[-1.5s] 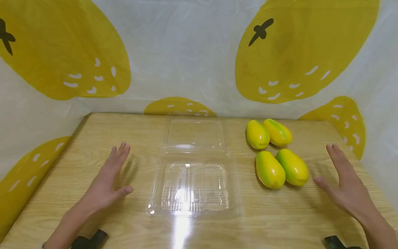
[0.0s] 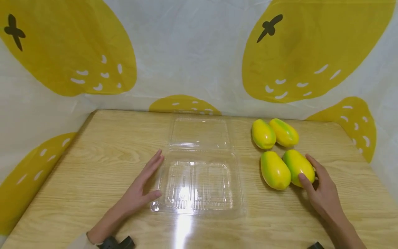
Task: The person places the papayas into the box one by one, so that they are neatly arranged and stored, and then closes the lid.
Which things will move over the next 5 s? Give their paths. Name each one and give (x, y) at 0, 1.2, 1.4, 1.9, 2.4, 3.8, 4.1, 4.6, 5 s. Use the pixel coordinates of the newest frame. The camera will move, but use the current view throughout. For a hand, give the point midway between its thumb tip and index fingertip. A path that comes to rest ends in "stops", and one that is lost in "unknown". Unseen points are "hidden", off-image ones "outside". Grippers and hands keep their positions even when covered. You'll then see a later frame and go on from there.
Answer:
yellow-green papaya: (298, 167) (300, 170) (300, 170) (303, 170) (312, 164) (280, 137) (265, 133) (236, 131) (217, 132)
left hand: (165, 175) (166, 176) (166, 177) (166, 176) (166, 176) (165, 188) stops
right hand: (310, 167) (311, 168) (312, 169) (318, 168) (331, 166) (298, 145) (279, 142) (249, 140) (230, 141)

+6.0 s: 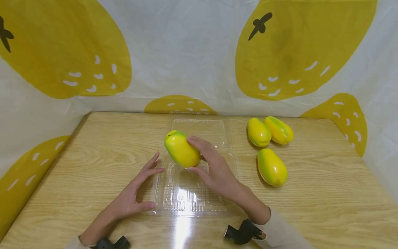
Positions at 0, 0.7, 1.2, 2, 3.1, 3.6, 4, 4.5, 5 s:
yellow-green papaya: (182, 149) (178, 158) (178, 162) stops
right hand: (192, 157) (187, 164) (186, 167) (186, 166) (189, 163) (191, 161) (200, 156) (234, 148) (257, 151)

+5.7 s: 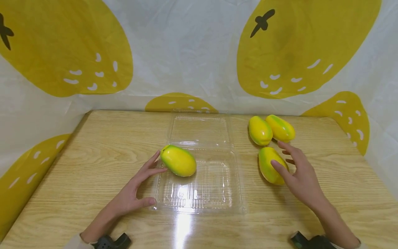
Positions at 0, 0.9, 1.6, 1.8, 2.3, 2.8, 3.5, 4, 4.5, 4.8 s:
yellow-green papaya: (272, 165) (272, 164) (271, 163) (270, 163) (269, 163) (268, 161) (269, 156) (263, 150) (253, 138) (247, 132)
right hand: (280, 154) (279, 159) (277, 163) (277, 163) (275, 164) (276, 163) (277, 160) (272, 155) (263, 149) (257, 144)

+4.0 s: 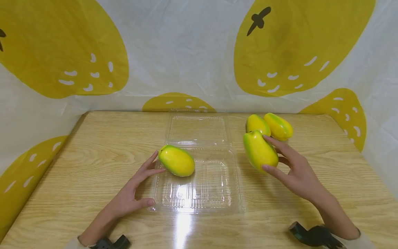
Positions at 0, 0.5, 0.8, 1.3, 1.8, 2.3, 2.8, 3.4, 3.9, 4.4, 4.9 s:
yellow-green papaya: (261, 151) (252, 142) (246, 138) (236, 133) (223, 137) (216, 151) (214, 156) (212, 160) (212, 160) (213, 161) hidden
right hand: (270, 154) (261, 148) (255, 144) (244, 139) (233, 144) (226, 157) (221, 161) (218, 164) stops

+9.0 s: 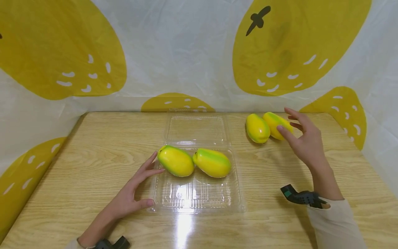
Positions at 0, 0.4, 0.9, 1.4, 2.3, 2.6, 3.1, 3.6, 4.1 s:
yellow-green papaya: (278, 126) (278, 126) (277, 124) (277, 124) (279, 124) (281, 126) (281, 125) (283, 122) (280, 114)

